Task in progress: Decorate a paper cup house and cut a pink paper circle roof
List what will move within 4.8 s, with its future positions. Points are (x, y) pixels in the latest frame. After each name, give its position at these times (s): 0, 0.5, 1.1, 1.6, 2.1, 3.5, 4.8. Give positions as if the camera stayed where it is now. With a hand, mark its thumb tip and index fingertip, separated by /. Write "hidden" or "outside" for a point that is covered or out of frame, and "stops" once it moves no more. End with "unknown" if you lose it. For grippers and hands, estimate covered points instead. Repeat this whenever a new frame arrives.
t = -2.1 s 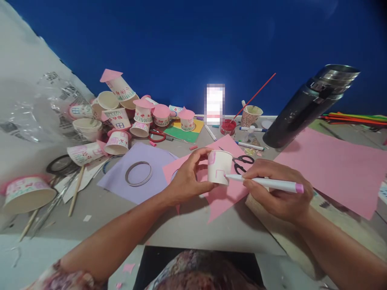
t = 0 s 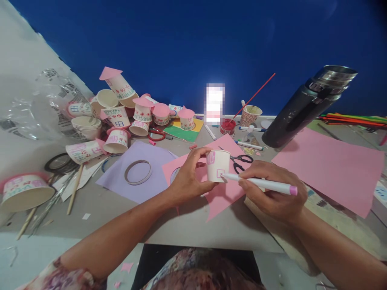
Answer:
white paper cup with drawn windows: (218, 167) (219, 168) (219, 169) (219, 169) (218, 168) (210, 194) (215, 166)
white marker with pink end: (260, 183) (261, 182) (262, 181) (261, 180) (259, 183) (236, 174) (266, 131)
left hand: (220, 182)/(215, 152) (218, 184)/(215, 154) (218, 184)/(215, 154) (218, 183)/(217, 155) (218, 182)/(216, 154) (215, 169)/(233, 181) (211, 181)/(218, 159)
right hand: (243, 177)/(240, 183) (243, 175)/(241, 183) (245, 174)/(242, 182) (244, 174)/(242, 183) (242, 177)/(242, 186) (226, 220)/(220, 171) (265, 138)/(265, 125)

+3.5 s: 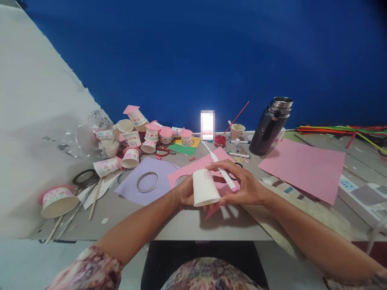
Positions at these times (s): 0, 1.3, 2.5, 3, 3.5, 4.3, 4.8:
white paper cup with drawn windows: (206, 188) (210, 172) (208, 175) stops
white marker with pink end: (223, 172) (250, 139) (261, 144) (227, 154) (207, 154) (210, 154) (213, 159)
pink marker cap: (192, 159) (192, 159) (192, 159) (192, 159) (195, 156) (199, 161) (201, 164)
left hand: (209, 171)/(225, 181) (209, 186)/(212, 165) (190, 158)/(185, 150) (184, 156)/(186, 152) (194, 156)/(196, 158) (199, 161)/(201, 162) (194, 157)/(196, 153)
right hand: (217, 203)/(210, 168) (247, 147)/(247, 137) (259, 151)/(265, 155) (226, 159)/(229, 165) (212, 159)/(212, 159) (208, 162)/(208, 164) (217, 156)/(219, 158)

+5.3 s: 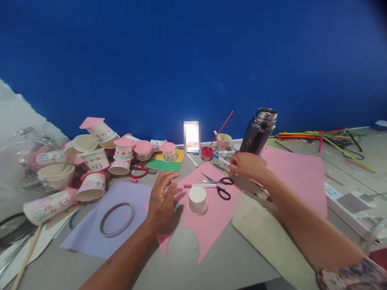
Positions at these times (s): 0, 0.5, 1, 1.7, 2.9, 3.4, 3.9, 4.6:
white paper cup with drawn windows: (198, 200) (198, 200) (198, 200) (198, 200) (191, 181) (195, 188) (186, 179) (189, 183)
white marker with green end: (226, 162) (198, 182) (202, 177) (219, 166) (212, 167) (205, 176) (213, 169) (200, 182)
blue marker cap: (216, 155) (185, 182) (188, 182) (176, 187) hidden hidden hidden hidden
left hand: (174, 181)/(180, 176) (183, 184)/(188, 181) (187, 179)/(183, 192) (175, 178)/(179, 177) (194, 200)/(185, 168) (193, 207)/(188, 170) (185, 195)/(182, 168) (185, 199)/(186, 171)
right hand: (232, 166)/(234, 169) (204, 181)/(205, 181) (200, 173)/(199, 177) (219, 156)/(218, 159) (208, 180)/(205, 158) (201, 200)/(196, 166) (217, 167)/(213, 167) (207, 183)/(206, 183)

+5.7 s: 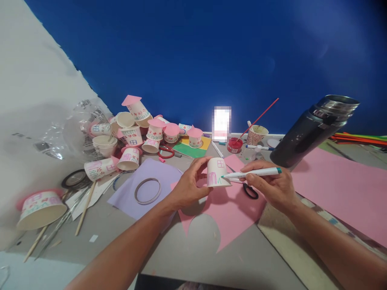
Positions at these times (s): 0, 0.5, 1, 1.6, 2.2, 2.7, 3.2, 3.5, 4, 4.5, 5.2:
white marker with green end: (252, 173) (254, 172) (258, 173) (259, 170) (263, 158) (242, 167) (252, 165) (256, 177) (249, 179) (253, 177) (257, 172)
left hand: (215, 189)/(215, 159) (216, 188)/(213, 157) (218, 188)/(213, 156) (218, 187)/(212, 155) (218, 188)/(211, 155) (227, 200)/(220, 160) (221, 194)/(218, 160) (215, 189)/(214, 160) (216, 192)/(216, 162) (220, 191)/(215, 160) (220, 188)/(213, 156)
right hand: (244, 175)/(242, 174) (247, 173)/(243, 173) (250, 172)/(245, 174) (251, 169)/(247, 171) (256, 160)/(249, 152) (231, 190)/(231, 155) (239, 180)/(237, 156) (245, 179)/(240, 180) (239, 181)/(236, 182) (242, 177)/(240, 180) (249, 170)/(245, 175)

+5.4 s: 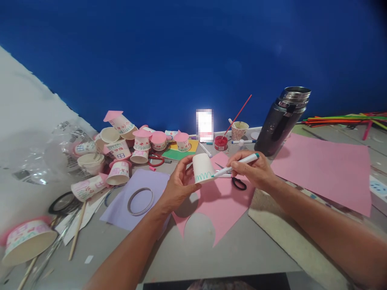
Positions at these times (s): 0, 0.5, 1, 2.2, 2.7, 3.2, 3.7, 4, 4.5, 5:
white paper cup with drawn windows: (203, 168) (203, 169) (203, 168) (209, 176) (203, 172) (205, 172) (206, 172) stops
white marker with green end: (236, 165) (237, 160) (238, 161) (221, 166) (237, 167) (234, 169) (236, 166) (236, 167) (236, 167) (238, 162)
left hand: (205, 184)/(195, 157) (205, 183)/(194, 157) (206, 184)/(195, 156) (211, 194)/(205, 161) (205, 186)/(198, 161) (207, 189)/(199, 164) (208, 188)/(198, 162) (209, 187)/(199, 161) (208, 187)/(198, 161) (207, 184)/(196, 159)
right hand: (228, 163)/(227, 169) (231, 158)/(228, 164) (231, 157)/(229, 164) (214, 192)/(210, 158) (226, 170)/(222, 172) (224, 171)/(224, 173) (226, 167)/(227, 171) (227, 169)/(228, 173) (227, 165)/(228, 172) (229, 161)/(231, 166)

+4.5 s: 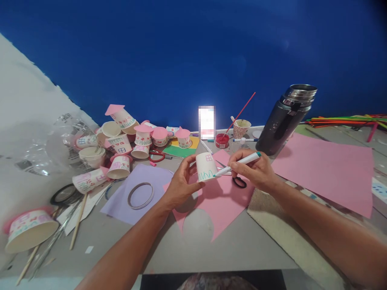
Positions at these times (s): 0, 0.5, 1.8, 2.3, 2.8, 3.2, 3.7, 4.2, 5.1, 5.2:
white paper cup with drawn windows: (206, 167) (205, 166) (207, 168) (204, 166) (218, 182) (213, 190) stops
white marker with green end: (238, 164) (240, 159) (238, 162) (245, 144) (239, 139) (230, 146) (222, 155) (213, 165) (211, 169) (212, 170)
blue marker cap: hidden hidden hidden hidden hidden (193, 169) (189, 172) (194, 169) (201, 169) (201, 171)
left hand: (208, 184)/(199, 157) (207, 181)/(197, 155) (207, 183)/(200, 157) (205, 179)/(197, 156) (219, 204)/(221, 178) (188, 168)/(194, 162) (184, 172)/(189, 174) (193, 169)/(196, 169) (197, 171)/(203, 171) (197, 170)/(203, 171)
right hand: (228, 162)/(229, 169) (230, 158)/(232, 164) (229, 159)/(231, 166) (238, 139)/(237, 145) (237, 142)/(236, 139) (232, 150)/(229, 147) (225, 158)/(220, 157) (220, 167)/(214, 164) (215, 168)/(211, 171) (214, 168)/(210, 171)

